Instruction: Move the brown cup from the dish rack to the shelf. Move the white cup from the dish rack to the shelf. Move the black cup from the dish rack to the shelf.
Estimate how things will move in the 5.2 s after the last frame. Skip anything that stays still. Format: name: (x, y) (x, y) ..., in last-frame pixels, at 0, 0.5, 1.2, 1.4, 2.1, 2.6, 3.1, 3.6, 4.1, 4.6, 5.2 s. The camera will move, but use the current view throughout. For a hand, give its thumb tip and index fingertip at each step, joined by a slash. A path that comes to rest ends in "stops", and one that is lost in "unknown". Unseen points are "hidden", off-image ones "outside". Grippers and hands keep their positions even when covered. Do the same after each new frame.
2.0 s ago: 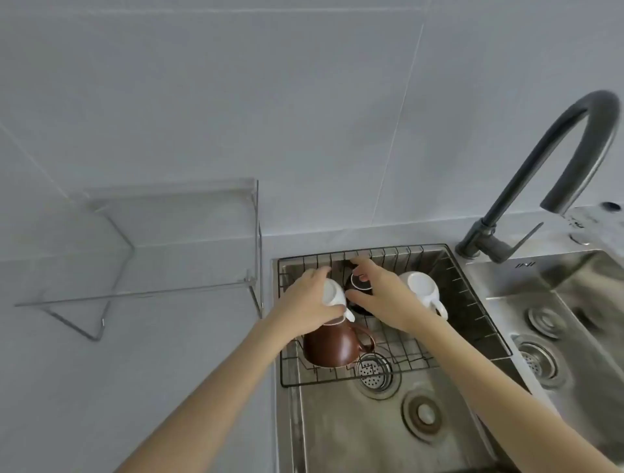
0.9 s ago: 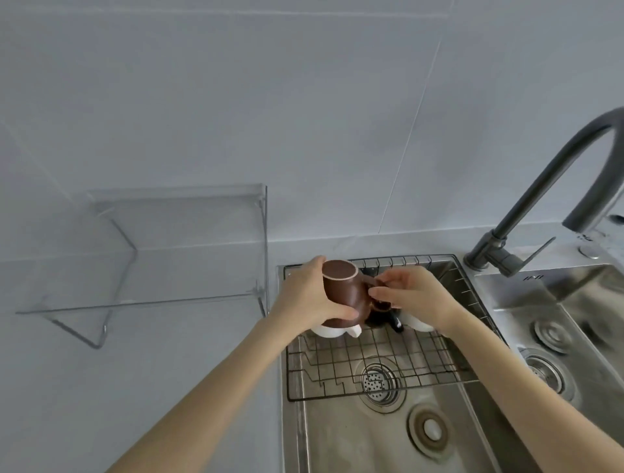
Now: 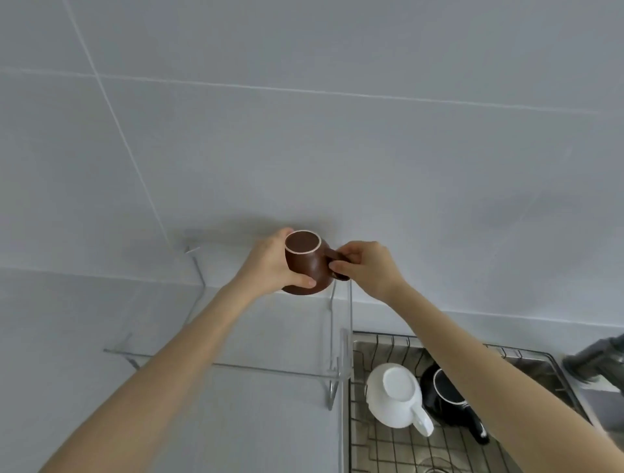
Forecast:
white cup: (395, 396) (395, 396) (395, 396) (401, 397) (396, 396) (412, 349) (346, 296) (298, 319) (297, 325) stops
black cup: (449, 396) (449, 396) (449, 396) (449, 396) (449, 396) (449, 396) (449, 396) (449, 396) (449, 396) (449, 396) (450, 412)
left hand: (315, 285)/(306, 241) (312, 291)/(303, 244) (435, 400)/(437, 352) (411, 419)/(403, 359) (407, 427)/(394, 370) (427, 381)/(406, 310) (359, 339)/(336, 283) (305, 351)/(290, 310) (304, 355)/(295, 313) (385, 351)/(366, 266) (446, 438)/(433, 380)
right hand: (334, 266)/(332, 262) (335, 274)/(330, 262) (433, 378)/(427, 367) (431, 413)/(427, 395) (420, 421)/(422, 423) (443, 379)/(441, 374) (376, 325)/(377, 324) (325, 337)/(325, 327) (326, 341)/(326, 328) (415, 329)/(408, 319) (469, 435)/(481, 430)

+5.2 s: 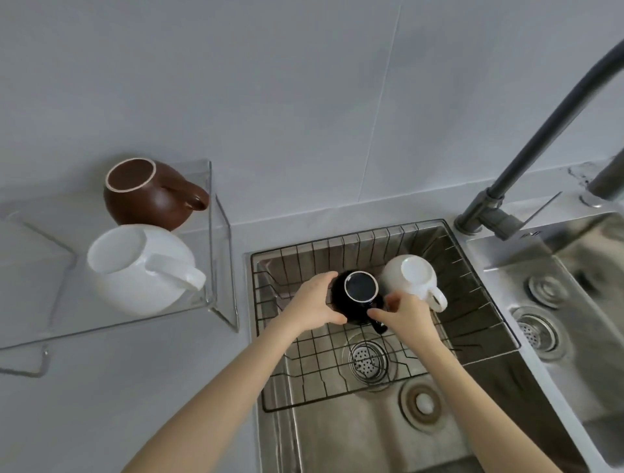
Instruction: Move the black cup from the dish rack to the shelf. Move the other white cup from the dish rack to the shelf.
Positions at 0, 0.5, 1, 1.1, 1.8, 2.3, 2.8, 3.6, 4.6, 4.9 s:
black cup: (358, 296) (359, 295) (338, 233) (317, 215) outside (16, 219) stops
left hand: (348, 321)/(337, 274) (363, 324)/(350, 269) (355, 264)/(330, 210) (335, 248)/(307, 194) outside (8, 245)/outside (16, 242)/outside (256, 201)/(247, 151) (409, 301)/(400, 253) (403, 299)/(392, 252)
right hand: (370, 311)/(383, 302) (371, 307)/(379, 308) (361, 238)/(371, 239) (345, 219)/(353, 219) outside/(10, 185) (13, 211)/(29, 207) (19, 209)/(33, 203) (251, 145)/(247, 140) (432, 291)/(432, 297) (424, 289)/(428, 290)

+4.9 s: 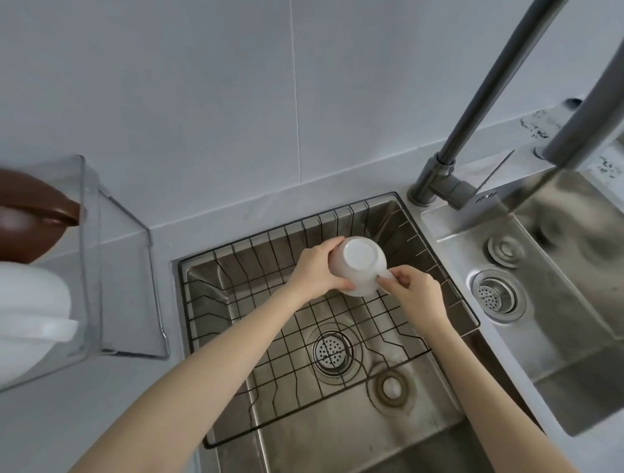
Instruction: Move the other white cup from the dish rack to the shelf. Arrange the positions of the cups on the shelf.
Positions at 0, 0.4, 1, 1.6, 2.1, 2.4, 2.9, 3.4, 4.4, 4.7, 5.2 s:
white cup: (358, 265) (307, 242) outside outside outside outside outside outside outside stops
left hand: (357, 289)/(343, 236) (308, 265)/(284, 196) outside outside outside outside outside outside outside outside outside
right hand: (379, 275)/(384, 275) (338, 246)/(340, 241) outside outside outside outside outside outside outside outside outside

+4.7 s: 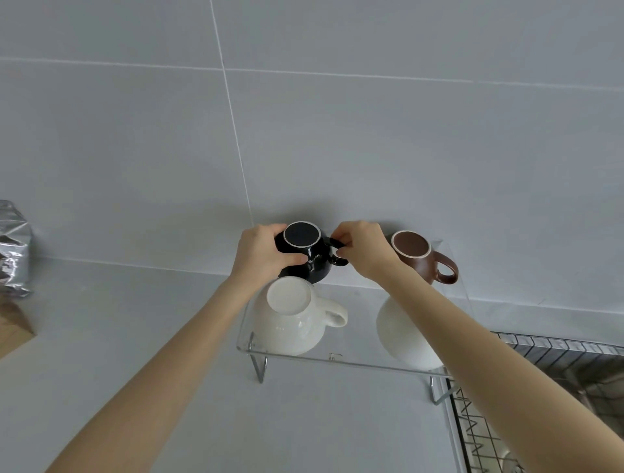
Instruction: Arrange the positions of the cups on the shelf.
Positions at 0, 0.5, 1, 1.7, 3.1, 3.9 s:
left hand: (307, 260)/(302, 234) (306, 260)/(296, 233) (405, 270)/(394, 228) (412, 275)/(397, 244) (439, 353)/(414, 310) (439, 352)/(412, 312)
right hand: (348, 251)/(333, 243) (343, 252)/(333, 235) (456, 265)/(445, 248) (457, 262)/(441, 251) (464, 339)/(455, 316) (461, 328)/(453, 307)

